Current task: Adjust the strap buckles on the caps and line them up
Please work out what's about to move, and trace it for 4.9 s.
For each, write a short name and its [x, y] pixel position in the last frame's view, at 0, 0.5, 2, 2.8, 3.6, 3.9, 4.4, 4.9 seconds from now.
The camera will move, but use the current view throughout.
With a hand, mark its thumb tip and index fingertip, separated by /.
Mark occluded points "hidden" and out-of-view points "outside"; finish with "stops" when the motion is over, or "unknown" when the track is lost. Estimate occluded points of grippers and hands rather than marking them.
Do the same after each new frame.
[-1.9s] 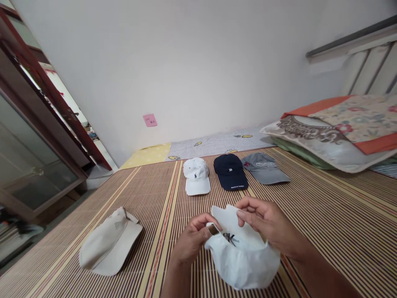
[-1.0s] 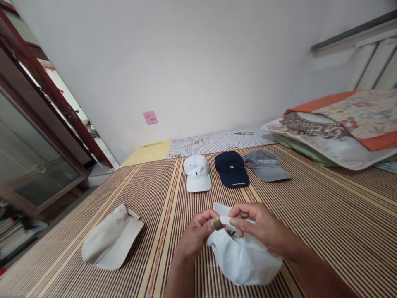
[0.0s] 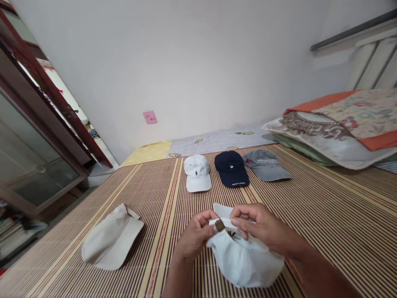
left hand: [220, 224]/[217, 228] [221, 226]/[220, 230] [221, 228]/[223, 232] [224, 234]/[224, 232] [224, 226]/[220, 227] [223, 223]/[218, 225] [220, 222]/[222, 227] [222, 224]/[223, 228]
right hand: [229, 221]/[237, 230] [230, 224]/[237, 234] [231, 220]/[231, 230] [230, 222]/[228, 229] [249, 221]/[243, 219] [250, 221]/[245, 220] [245, 219]/[244, 222] [244, 219]/[244, 224]

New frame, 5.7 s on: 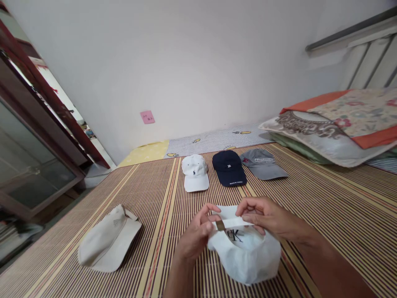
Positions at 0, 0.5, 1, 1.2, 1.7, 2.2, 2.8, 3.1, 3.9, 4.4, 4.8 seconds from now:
white CK baseball cap: [246, 248] [247, 246] [242, 244] [240, 244] [241, 245] [242, 245] [243, 244] [242, 240] stops
left hand: [211, 222]/[218, 213] [224, 244]/[221, 219] [214, 226]/[213, 230] [215, 226]/[214, 230] [219, 225]/[216, 229] [220, 223]/[220, 226] [222, 235]/[217, 216] [228, 230]/[219, 219] [223, 226]/[217, 216] stops
right hand: [239, 216]/[238, 218] [238, 216]/[239, 218] [236, 218]/[237, 221] [236, 219]/[237, 221] [236, 220]/[237, 221] [235, 220]/[235, 221] [235, 219]/[235, 219] [235, 218]/[235, 218] [243, 221]/[243, 225] [240, 222]/[243, 225] [235, 222]/[239, 225]

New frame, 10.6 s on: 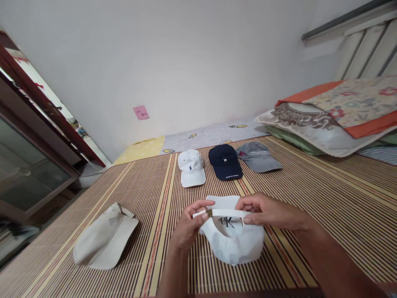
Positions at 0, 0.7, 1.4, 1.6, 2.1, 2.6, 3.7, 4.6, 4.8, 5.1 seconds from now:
white CK baseball cap: [233, 233] [241, 240] [242, 247] [244, 248] [249, 247] [244, 243] [231, 225] [234, 224] [237, 223] [233, 224]
left hand: [209, 214]/[214, 205] [212, 231]/[211, 231] [205, 219]/[205, 225] [205, 220]/[205, 226] [206, 221]/[206, 232] [196, 208]/[199, 213] [193, 199]/[200, 188] [188, 198]/[196, 190] [188, 199]/[204, 195] [189, 205]/[215, 200]
right hand: [243, 221]/[237, 219] [246, 207]/[239, 207] [263, 227]/[238, 210] [265, 225]/[238, 211] [264, 217]/[235, 195] [257, 190]/[239, 179] [242, 182]/[236, 171] [244, 177]/[221, 180] [246, 177]/[223, 179] [244, 178]/[227, 177]

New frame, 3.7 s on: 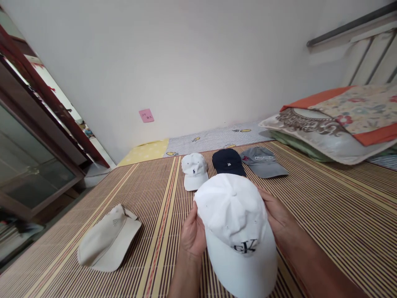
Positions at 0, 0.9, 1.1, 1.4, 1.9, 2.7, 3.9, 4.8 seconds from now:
left hand: [197, 203]/[204, 193] [192, 202]/[201, 194] [192, 203]/[208, 200] [194, 209]/[220, 205] [189, 201]/[213, 191] [195, 201]/[212, 192] [188, 201]/[207, 191] [184, 206]/[216, 195]
right hand: [247, 187]/[241, 176] [250, 183]/[226, 185] [252, 183]/[228, 184] [249, 184]/[231, 182] [250, 186]/[231, 184] [254, 182]/[228, 181] [244, 185]/[220, 187] [245, 184]/[223, 186]

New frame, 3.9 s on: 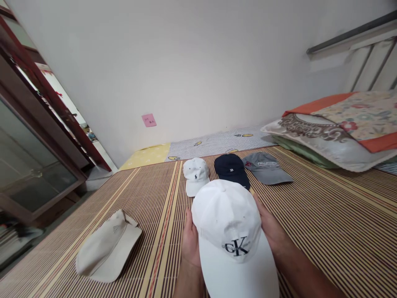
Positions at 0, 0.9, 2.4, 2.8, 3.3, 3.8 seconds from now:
white CK baseball cap: [233, 239] [237, 240] [212, 230] [218, 220] [216, 219] [217, 212]
left hand: [190, 208]/[210, 198] [186, 214]/[219, 203] [172, 208]/[185, 197] [178, 207]/[191, 199] [189, 205]/[209, 197] [186, 207]/[204, 200]
right hand: [247, 193]/[222, 194] [249, 192]/[226, 193] [243, 238]/[220, 213] [241, 216]/[229, 199] [238, 216]/[226, 202] [239, 211]/[228, 197]

